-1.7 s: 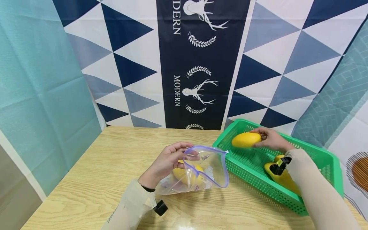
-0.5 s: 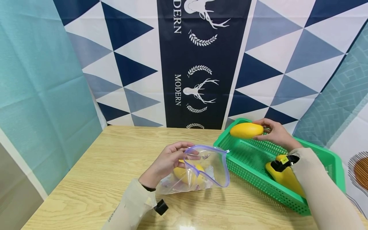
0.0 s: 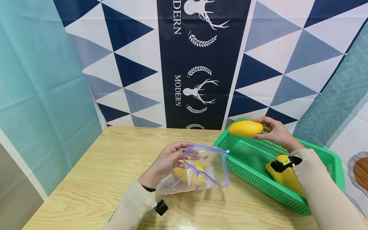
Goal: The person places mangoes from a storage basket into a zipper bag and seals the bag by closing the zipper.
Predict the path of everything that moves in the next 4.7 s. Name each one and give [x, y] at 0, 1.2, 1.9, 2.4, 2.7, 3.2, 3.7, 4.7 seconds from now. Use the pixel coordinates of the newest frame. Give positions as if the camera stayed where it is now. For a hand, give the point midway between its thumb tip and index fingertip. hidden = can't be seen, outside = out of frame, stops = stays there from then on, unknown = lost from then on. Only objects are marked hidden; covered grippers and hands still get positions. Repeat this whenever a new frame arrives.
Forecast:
small orange-yellow mango: [246, 128] [243, 126] [241, 128] [237, 132] [234, 135] [230, 146] [225, 155] [216, 164]
right hand: [259, 130] [258, 128] [256, 130] [254, 134] [251, 138] [247, 147] [242, 157] [230, 165]

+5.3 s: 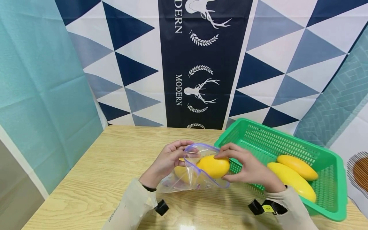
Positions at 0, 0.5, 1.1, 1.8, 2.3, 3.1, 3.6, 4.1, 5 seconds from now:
small orange-yellow mango: [213, 166] [209, 167] [196, 182] stops
right hand: [225, 169] [219, 168] [216, 167] [218, 171] [225, 168] [246, 158] [254, 154] [263, 154] [271, 156]

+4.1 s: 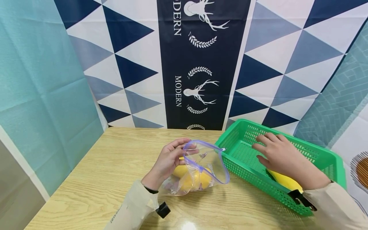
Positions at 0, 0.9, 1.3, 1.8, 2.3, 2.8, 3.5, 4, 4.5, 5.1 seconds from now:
large yellow mango: [288, 182] [288, 182] [288, 182] [288, 182] [290, 182] [290, 180] [297, 180] [295, 175] [286, 165] [277, 153]
right hand: [262, 154] [270, 156] [274, 157] [279, 166] [276, 169] [276, 166] [289, 169] [295, 168] [296, 160] [292, 151]

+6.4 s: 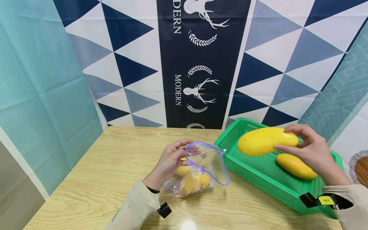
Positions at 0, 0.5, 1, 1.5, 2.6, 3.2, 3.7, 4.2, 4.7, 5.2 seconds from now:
large yellow mango: [267, 141] [261, 141] [256, 143] [251, 148] [229, 156] [222, 158] [216, 160] [210, 161] [194, 164] [194, 167]
right hand: [287, 138] [281, 139] [277, 142] [273, 147] [251, 155] [242, 157] [232, 160] [226, 161] [218, 166] [217, 170]

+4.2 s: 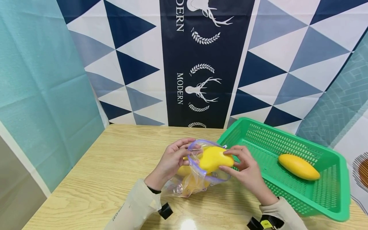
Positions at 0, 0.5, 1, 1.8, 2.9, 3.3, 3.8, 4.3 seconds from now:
large yellow mango: [212, 160] [196, 164] [196, 167] stops
right hand: [228, 161] [220, 166] [219, 170] [229, 174] [257, 162] [265, 157] [276, 153] [287, 152]

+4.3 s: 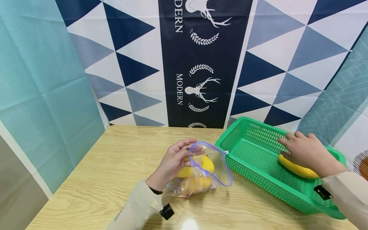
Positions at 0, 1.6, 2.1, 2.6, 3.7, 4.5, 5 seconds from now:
slender orange-yellow mango: [298, 168] hidden hidden hidden [282, 153] [280, 153] [280, 149]

